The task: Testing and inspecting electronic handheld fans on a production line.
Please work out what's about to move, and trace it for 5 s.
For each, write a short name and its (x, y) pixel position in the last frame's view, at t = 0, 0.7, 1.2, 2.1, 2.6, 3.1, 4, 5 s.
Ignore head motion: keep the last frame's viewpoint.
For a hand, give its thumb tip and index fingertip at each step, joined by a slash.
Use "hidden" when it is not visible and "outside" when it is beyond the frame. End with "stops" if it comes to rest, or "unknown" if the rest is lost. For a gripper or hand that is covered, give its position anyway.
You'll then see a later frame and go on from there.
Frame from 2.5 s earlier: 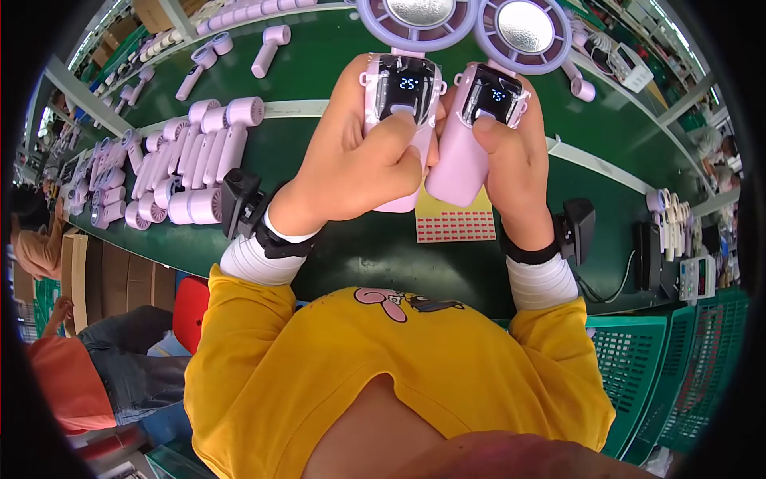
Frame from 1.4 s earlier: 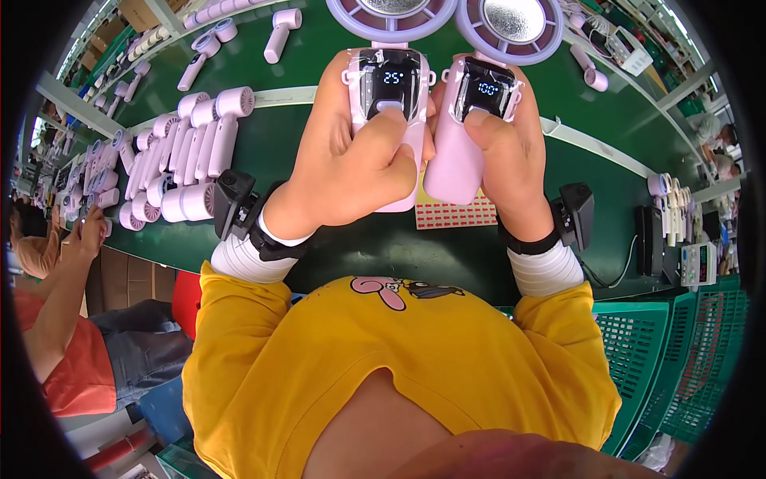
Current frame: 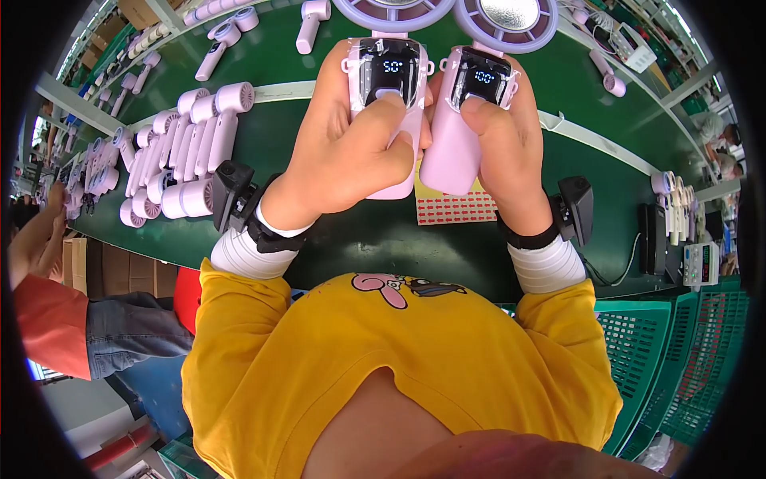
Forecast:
lilac handheld fan with display: (388, 84) (389, 82) (390, 80) (384, 80) (383, 79) (385, 79) (383, 80) (370, 84)
lilac handheld fan with display: (479, 91) (478, 90) (477, 86) (467, 82) (464, 82) (466, 82) (465, 82) (451, 81)
left hand: (402, 139)/(411, 107) (399, 137)/(415, 105) (402, 134)/(415, 96) (395, 118)/(401, 62) (393, 116)/(399, 62) (396, 119)/(404, 65) (397, 120)/(413, 75) (378, 105)/(382, 71)
right hand: (468, 101)/(466, 55) (471, 101)/(466, 55) (469, 99)/(462, 54) (464, 95)/(449, 54) (462, 96)/(449, 53) (463, 96)/(448, 53) (461, 94)/(446, 53) (446, 86)/(437, 56)

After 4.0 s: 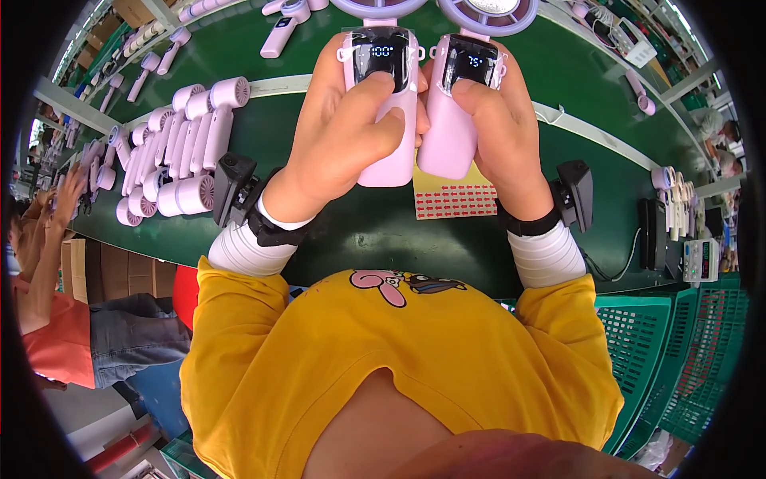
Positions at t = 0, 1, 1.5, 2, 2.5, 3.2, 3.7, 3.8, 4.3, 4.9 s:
lilac handheld fan with display: (382, 72) (367, 76) (339, 130) (345, 136) (317, 139) (319, 147) (336, 151) (341, 151) (341, 160) (341, 160)
lilac handheld fan with display: (467, 74) (452, 73) (394, 124) (390, 134) (365, 139) (367, 148) (386, 151) (393, 151) (392, 157) (392, 157)
lilac handheld fan with display: (217, 98) (217, 98) (217, 98) (217, 98) (217, 98) (217, 98) (217, 98) (217, 98) (226, 86) (264, 72)
white USB charging cable: (551, 120) (551, 120) (551, 120) (551, 120) (551, 120) (551, 120) (551, 120) (551, 120) (460, 173) (449, 178)
left hand: (396, 114)/(412, 67) (375, 98)/(380, 62) (358, 127)/(347, 122) (365, 134)/(344, 132) (345, 143)/(321, 140) (345, 151)/(320, 148) (362, 153)/(338, 150) (364, 153)/(344, 152) (270, 114)/(258, 105) (259, 91)/(241, 74)
right hand: (463, 87)/(446, 44) (447, 78)/(436, 48) (389, 115)/(395, 114) (393, 126)/(406, 133) (368, 127)/(388, 138) (373, 137)/(399, 147) (393, 141)/(423, 163) (400, 143)/(431, 163) (435, 106)/(455, 127) (455, 122)/(466, 119)

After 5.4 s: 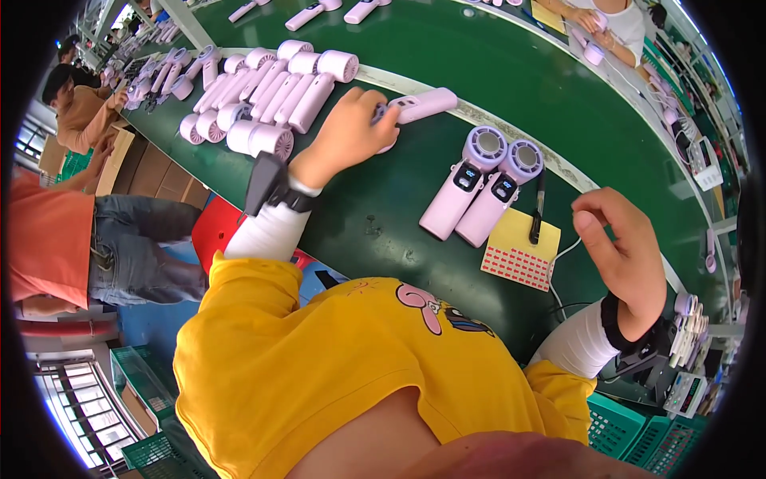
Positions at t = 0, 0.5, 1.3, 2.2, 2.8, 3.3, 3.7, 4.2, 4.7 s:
lilac handheld fan with display: (409, 111) (445, 238) (171, 107) (185, 99) (185, 99) hidden hidden hidden hidden
lilac handheld fan with display: (311, 12) (311, 12) (311, 12) (311, 12) (311, 12) (383, 5) (441, 27) (541, 215) (497, 212)
lilac handheld fan with display: (365, 7) (365, 7) (365, 7) (365, 7) (422, 5) (407, 14) (476, 38) (578, 249) (549, 239)
white USB charging cable: (557, 257) (582, 221) (560, 240) (586, 237) stops
left hand: (396, 119)/(387, 102) (417, 240)/(418, 231) (170, 112)/(160, 123) (405, 26)/(394, 25) (419, 21)/(404, 21) (395, 31)/(391, 14) (453, 50)/(430, 45) (491, 213)/(496, 171) (474, 218)/(488, 170)
right hand: (576, 218)/(582, 206) (503, 159)/(512, 141) (575, 187)/(568, 177) (641, 240)/(633, 232) (646, 187)/(637, 194) (651, 198)/(642, 202) (585, 158)/(573, 159) (563, 201)/(553, 178) (531, 239)/(535, 194)

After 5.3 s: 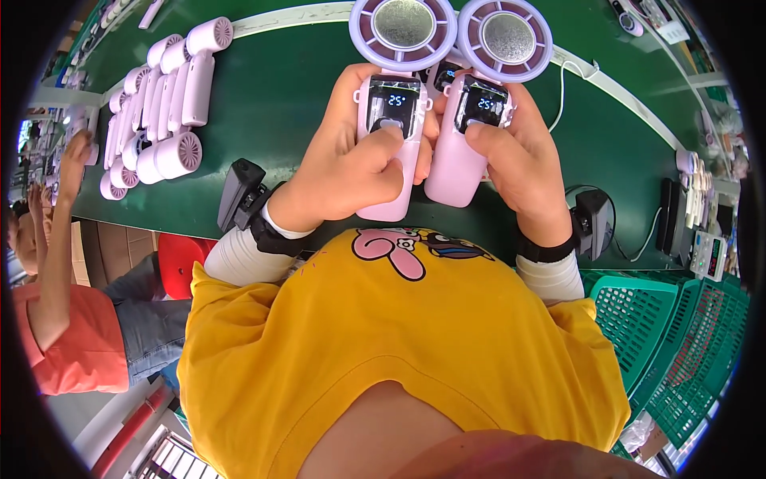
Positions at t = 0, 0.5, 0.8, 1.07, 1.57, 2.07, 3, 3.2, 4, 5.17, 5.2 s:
lilac handheld fan with display: (393, 110) (397, 108) (399, 111) (399, 111) (395, 109) (294, 91) (315, 61) (383, 63) (725, 161) (710, 355) (707, 351)
lilac handheld fan with display: (480, 110) (481, 109) (481, 111) (479, 112) (475, 110) (372, 95) (345, 72) stops
white USB charging cable: (561, 98) (561, 98) (561, 98) (561, 98) (561, 98) (561, 98) (561, 98) (567, 117) (578, 130) hidden hidden
left hand: (399, 148)/(404, 77) (400, 146)/(403, 73) (400, 150)/(404, 72) (399, 150)/(403, 72) (398, 146)/(398, 68) (294, 97)/(301, 74) (292, 67)/(323, 41) (358, 74)/(389, 34) (500, 139)/(501, 45) (531, 192)/(566, 106) (531, 197)/(567, 107)
right hand: (475, 130)/(462, 70) (477, 128)/(462, 71) (479, 131)/(462, 73) (474, 133)/(461, 73) (466, 129)/(457, 73) (359, 94)/(368, 65) (606, 52)/(616, 59) (588, 54)/(597, 63) unknown

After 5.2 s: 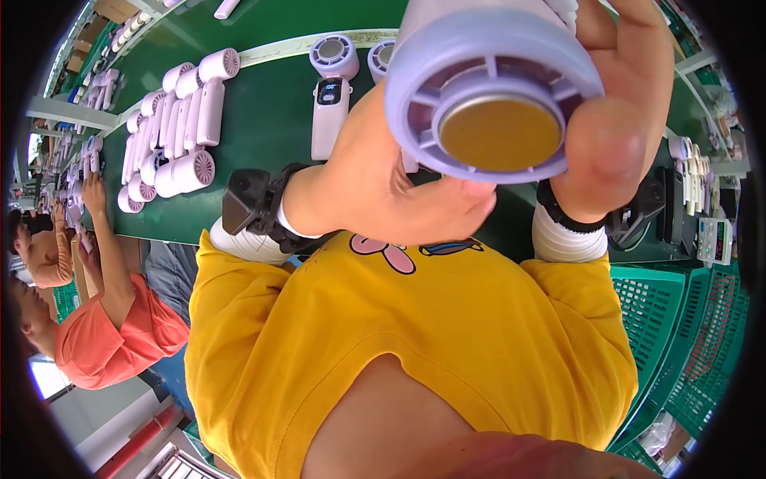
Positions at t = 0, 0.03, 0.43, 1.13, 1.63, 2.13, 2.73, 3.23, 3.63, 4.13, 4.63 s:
lilac handheld fan with display: (479, 120) (479, 120) (468, 115) (495, 133) (511, 108) (480, 128) (498, 106) (127, 364) (134, 395) (250, 84) (410, 35)
white USB charging cable: hidden hidden hidden hidden (531, 187) (533, 182) (536, 176) (434, 8) (450, 29) (484, 134) (523, 167)
left hand: (485, 177)/(495, 92) (485, 180)/(495, 93) (477, 188)/(474, 82) (463, 193)/(490, 117) (461, 178)/(473, 107) (444, 134)/(460, 97) (476, 172)/(493, 91) (145, 440)/(85, 342) (185, 450)/(109, 376) (211, 91)/(300, 54) (389, 71)/(434, 5)
right hand: (625, 11)/outside (623, 9)/outside (599, 6)/outside (589, 2)/outside (637, 24)/outside (567, 27)/outside (669, 97)/(633, 11) (456, 18)/(442, 17) (453, 36)/(440, 38) (446, 55)/(442, 65) (489, 67)/(491, 106)

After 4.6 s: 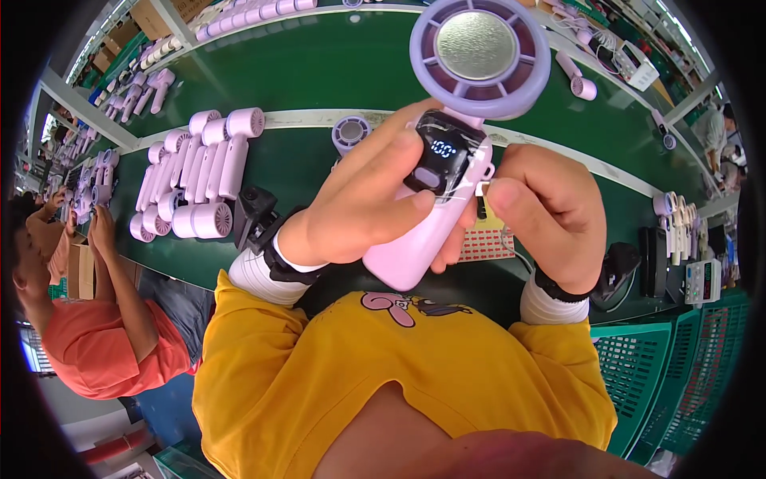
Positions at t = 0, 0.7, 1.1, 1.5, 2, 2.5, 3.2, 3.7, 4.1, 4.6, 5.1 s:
lilac handheld fan with display: (440, 153) (430, 144) (362, 115) (344, 119) (271, 178) (278, 185) (282, 191) (280, 191) (285, 192) (291, 188) (318, 201)
white USB charging cable: (515, 249) (499, 234) (512, 229) (499, 230) (510, 234) (511, 232) (510, 235) (512, 233) (495, 243) (474, 222) (461, 243)
left hand: (425, 187)/(459, 123) (426, 184)/(439, 115) (371, 148)/(378, 49) (348, 173)/(341, 48) (275, 202)/(281, 151) (283, 198)/(290, 176) (288, 211)/(289, 162) (291, 213)/(289, 165) (296, 213)/(283, 162) (286, 212)/(279, 152) (322, 223)/(311, 163)
right hand: (497, 190)/(494, 214) (471, 170)/(471, 178) (517, 157)/(507, 152) (513, 156)/(502, 150) (553, 155)/(537, 152) (565, 155)/(540, 150) (566, 166)/(546, 157) (562, 169)/(541, 160) (517, 191)/(499, 180) (359, 262)/(364, 225) (338, 273)/(337, 232)

